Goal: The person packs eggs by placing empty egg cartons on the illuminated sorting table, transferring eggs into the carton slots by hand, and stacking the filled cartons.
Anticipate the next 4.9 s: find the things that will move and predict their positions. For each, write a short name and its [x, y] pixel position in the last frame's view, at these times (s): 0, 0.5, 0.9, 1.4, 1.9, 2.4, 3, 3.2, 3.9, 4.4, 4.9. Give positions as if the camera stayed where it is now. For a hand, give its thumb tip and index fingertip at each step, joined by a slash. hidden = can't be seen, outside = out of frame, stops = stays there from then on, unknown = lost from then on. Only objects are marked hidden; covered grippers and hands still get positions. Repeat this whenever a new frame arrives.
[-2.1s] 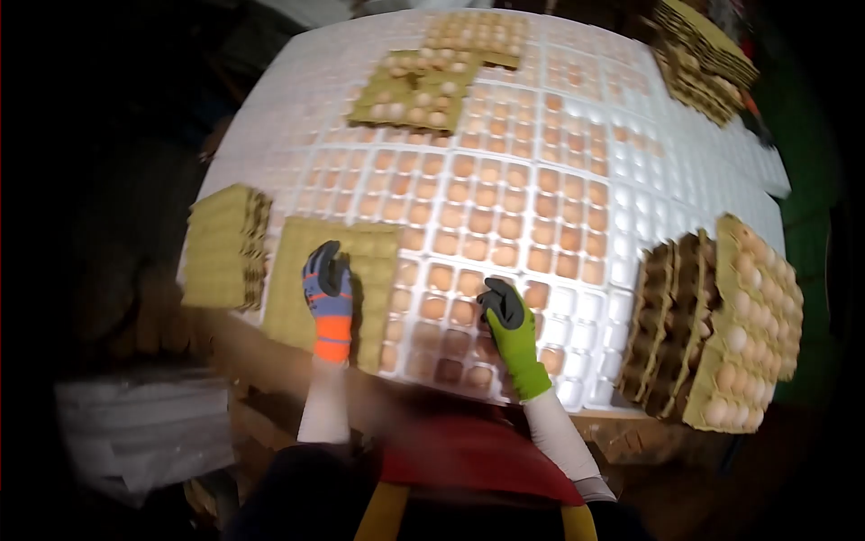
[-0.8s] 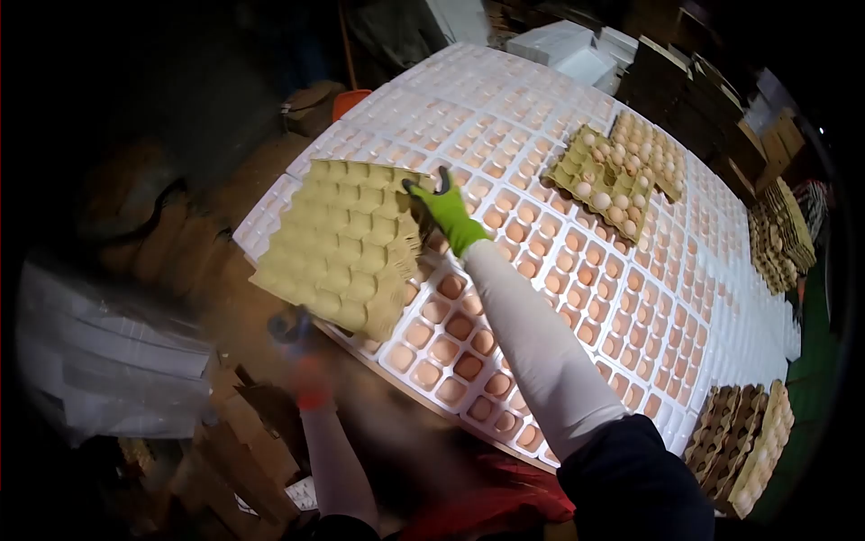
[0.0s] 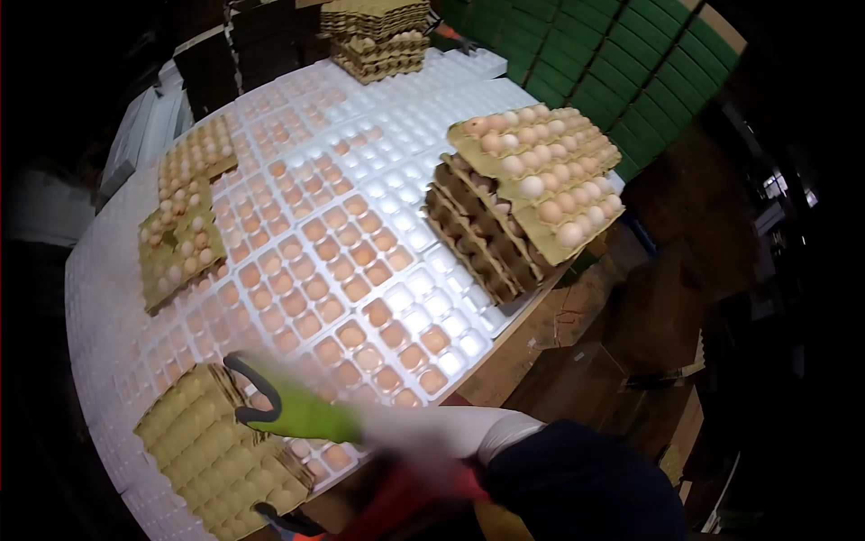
handful of eggs: hidden [584, 228] [580, 222] [532, 188] [451, 253] [397, 296] hidden hidden hidden hidden hidden
handful of eggs: hidden [609, 208] [614, 170] [599, 154] [572, 173] [450, 315] [440, 301] hidden hidden hidden hidden
cracked pale egg: [512, 165] [512, 165] [512, 165] [512, 165] [512, 165] [512, 165] [512, 165] [512, 165] [505, 145] [244, 266] [169, 259]
brown egg with dark spot: [477, 127] [477, 127] [477, 127] [477, 127] [477, 127] [477, 127] [477, 127] [477, 127] [477, 127] [451, 106] [188, 222]
left hand: [216, 479]/[200, 479] [566, 264]/[563, 230] [574, 234]/[560, 209] [536, 186]/[512, 170] [537, 176]/[529, 165] [401, 300]/[395, 292] [454, 342]/[443, 320] [463, 351]/[453, 331] [515, 155]/[498, 138] [244, 261]/[231, 258] [173, 254]/[160, 252]
right hand: [249, 410]/[240, 346] [606, 222]/[601, 197] [616, 186]/[603, 158] [605, 156]/[578, 142] [584, 187]/[569, 156] [457, 325]/[448, 296] [449, 309]/[442, 292] [455, 324]/[444, 310] [576, 146]/[560, 130] [455, 104]/[437, 99] [184, 227]/[177, 221]

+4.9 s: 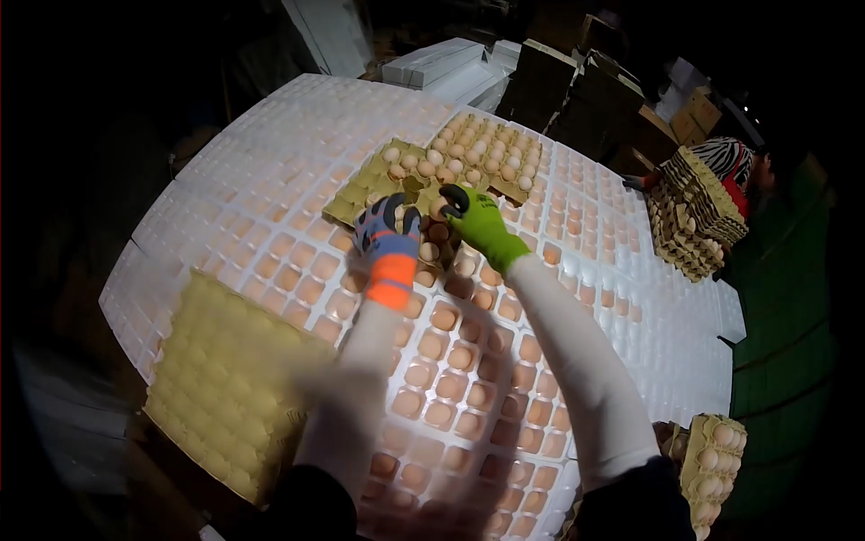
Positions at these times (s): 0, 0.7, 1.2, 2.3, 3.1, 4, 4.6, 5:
cardboard egg tray: [712, 471] [712, 471] [665, 490] [670, 485] [447, 459] [493, 494] [636, 481] [618, 463]
stack of filled egg trays: [669, 453] [669, 453] [654, 501] [605, 479] [533, 459] [549, 498] stops
left hand: [412, 219]/[402, 201] [481, 472]/[493, 457] [584, 477]/[578, 461] [613, 479]/[607, 456] [381, 462]/[373, 420] [300, 511]/[306, 463] [601, 492]/[597, 461] [629, 502]/[642, 487]
right hand: [445, 211]/[443, 195] [742, 399]/[743, 370] [713, 491]/[706, 481] [685, 484]/[683, 473] [543, 458]/[532, 447] [586, 538]/[590, 492] [672, 492]/[675, 472] [667, 490]/[680, 474]

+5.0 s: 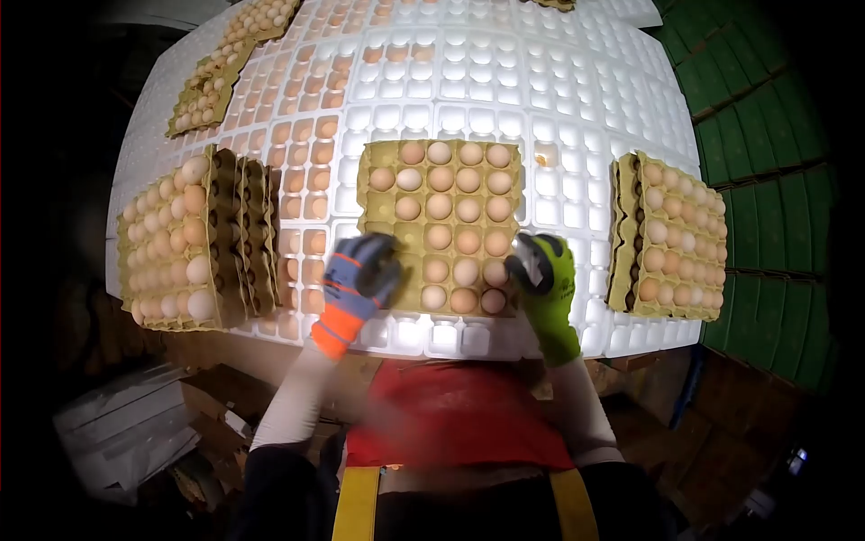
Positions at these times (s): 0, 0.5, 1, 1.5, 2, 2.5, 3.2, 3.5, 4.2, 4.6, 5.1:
handful of eggs: [434, 296] [401, 281] [424, 238] [363, 109] [367, 79] [375, 89] [375, 89] [375, 89] hidden hidden hidden
handful of eggs: [464, 299] [464, 274] [468, 239] [427, 130] [412, 57] [413, 77] [413, 77] [413, 77] hidden hidden hidden
handful of eggs: hidden hidden hidden hidden hidden [378, 174] [393, 209] [392, 173] [442, 77] [451, 62] [503, 62]
handful of eggs: hidden hidden hidden hidden hidden [458, 162] [456, 164] [435, 150] [485, 65] [479, 81] [479, 81]
left hand: [397, 270]/[399, 244] [422, 293]/[419, 263] [425, 252]/[431, 224] [375, 122]/[363, 100] [379, 83]/[377, 68] [379, 152]/[388, 128] [392, 218]/[391, 193] [394, 195]/[392, 162] [446, 90]/[440, 75] [457, 68]/[459, 53] [497, 78]/[509, 64]
right hand: [506, 264]/[520, 235] [471, 300]/[470, 269] [482, 253]/[480, 231] [425, 139]/[429, 122] [406, 63]/[406, 49] [451, 174]/[447, 159] [455, 170]/[456, 146] [445, 150]/[444, 135] [482, 76]/[492, 64] [493, 71]/[494, 58] [553, 65]/[552, 55]

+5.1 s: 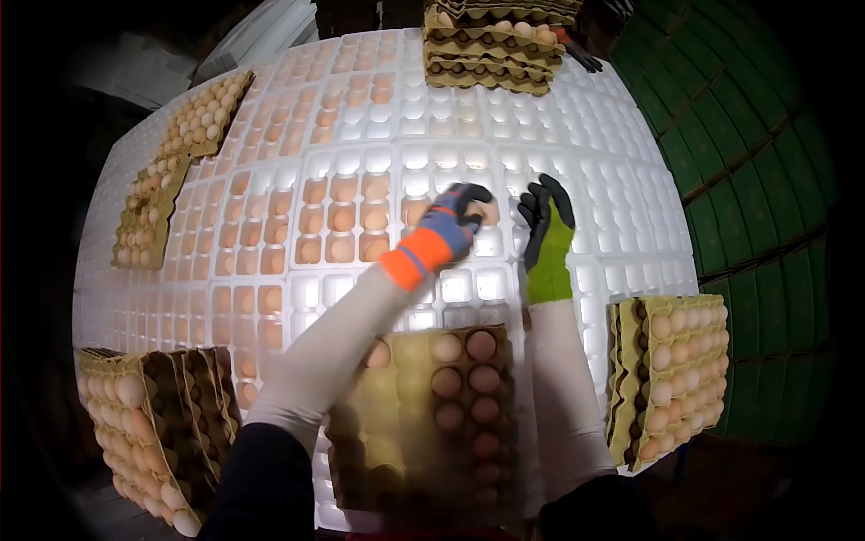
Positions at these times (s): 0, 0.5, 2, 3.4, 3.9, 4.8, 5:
handful of eggs: [482, 212] [447, 218] hidden hidden hidden hidden hidden
handful of eggs: [376, 353] [378, 356] [325, 286] [358, 291] stops
handful of eggs: [481, 346] [481, 344] [444, 376] [456, 334] [456, 334] hidden hidden
handful of eggs: hidden hidden hidden [435, 450] [484, 489] [501, 280] [495, 273]
handful of eggs: hidden hidden hidden [521, 403] [519, 426] [543, 293] [546, 267]
left hand: [471, 224]/[485, 199] [388, 374]/[387, 335] [328, 287]/[322, 263] [436, 462]/[443, 434] [483, 508]/[491, 488] [505, 280]/[517, 264] [502, 268]/[510, 252]
right hand: [542, 196]/[539, 179] [486, 370]/[487, 338] [442, 383]/[455, 357] [519, 452]/[523, 425] [522, 479]/[516, 447] [547, 322]/[561, 300] [553, 278]/[558, 266]

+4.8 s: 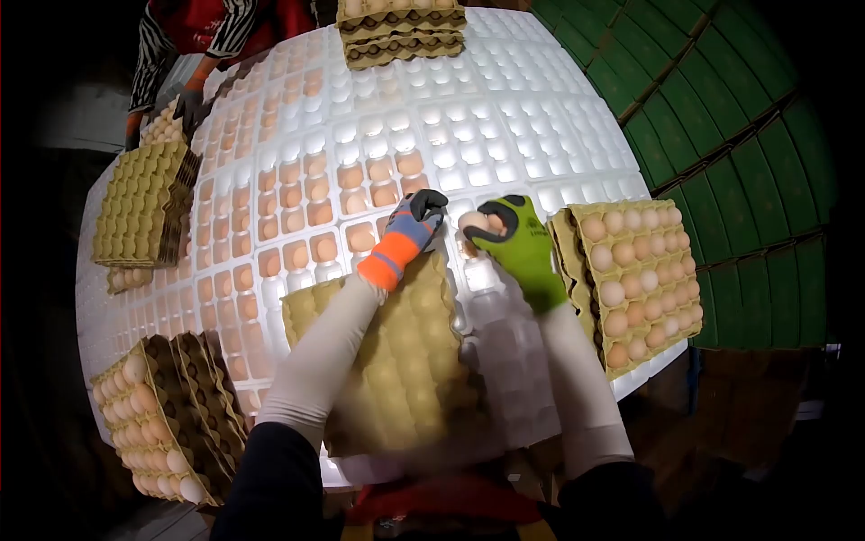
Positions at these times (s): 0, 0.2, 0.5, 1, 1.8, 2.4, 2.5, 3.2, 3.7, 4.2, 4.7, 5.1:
cardboard egg tray: [385, 354] [385, 354] [385, 354] [385, 354] [353, 327] [75, 400] [76, 400] [123, 422] stops
handful of eggs: [430, 216] [418, 209] [451, 174] hidden hidden hidden hidden hidden hidden hidden hidden hidden
handful of eggs: [480, 225] [484, 204] [469, 216] [469, 216] hidden hidden hidden hidden hidden hidden hidden hidden
white egg: hidden hidden hidden hidden [188, 499] [185, 496] [185, 496] [181, 494] [157, 488] [130, 480] [151, 439] [154, 438]
pair of eggs, white and brown: hidden hidden hidden hidden [167, 483] [167, 483] [167, 483] [167, 483] [126, 477] [128, 460] [135, 461] [139, 473]
left hand: [433, 215]/[442, 200] [422, 203]/[429, 188] [450, 178]/[457, 159] [292, 276]/[284, 253] [272, 447]/[229, 419] [104, 512]/[97, 500] [96, 482]/[93, 486] [142, 498]/[120, 484] [119, 492]/[115, 469] [133, 479]/[107, 449] [138, 472]/[114, 448] [141, 482]/[117, 459]
right hand: [470, 240]/[481, 219] [478, 206]/[483, 195] [489, 166]/[488, 151] [447, 157]/[448, 136] [474, 363]/[461, 337] [92, 473]/[70, 457] [80, 466]/[64, 445] [196, 507]/[173, 484] [178, 499]/[163, 483] [127, 482]/[118, 450] [152, 442]/[151, 421] [165, 459]/[146, 412]

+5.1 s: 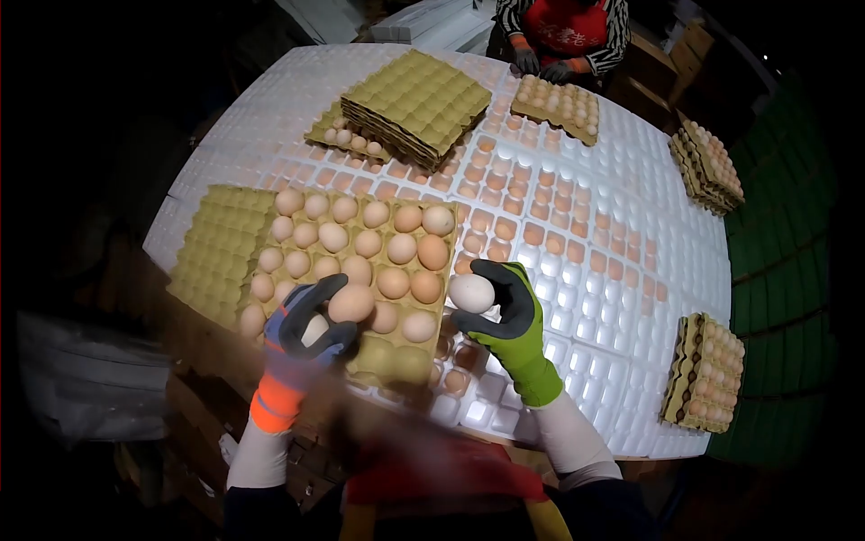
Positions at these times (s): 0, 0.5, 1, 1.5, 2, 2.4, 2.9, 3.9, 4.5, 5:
white egg: [472, 292] [451, 273] [486, 249] [459, 167] [377, 127] [319, 110] [316, 121] hidden hidden hidden
pair of eggs, white and brown: [335, 314] [273, 263] [263, 217] [288, 137] [314, 125] hidden hidden hidden hidden hidden
pair of eggs, white and brown: hidden hidden hidden hidden hidden hidden hidden [340, 312] [316, 299] [392, 254]
handful of eggs: hidden hidden hidden hidden hidden hidden hidden [416, 328] [474, 299] [481, 271]
left hand: [348, 326]/[336, 280] [271, 274]/[277, 228] [259, 226]/[266, 188] [288, 142]/[292, 123] [315, 121]/[314, 114] [318, 97]/[331, 112] [326, 111]/[316, 107] [350, 339]/[354, 301] [325, 316]/[333, 270] [393, 304]/[401, 278]
right hand: [452, 318]/[478, 264] [429, 289]/[463, 256] [472, 246]/[495, 223] [446, 163]/[463, 142] [362, 118]/[377, 116] [319, 121]/[325, 89] [387, 135]/[397, 108] [421, 346]/[425, 310] [440, 301]/[453, 272] [477, 271]/[484, 238]

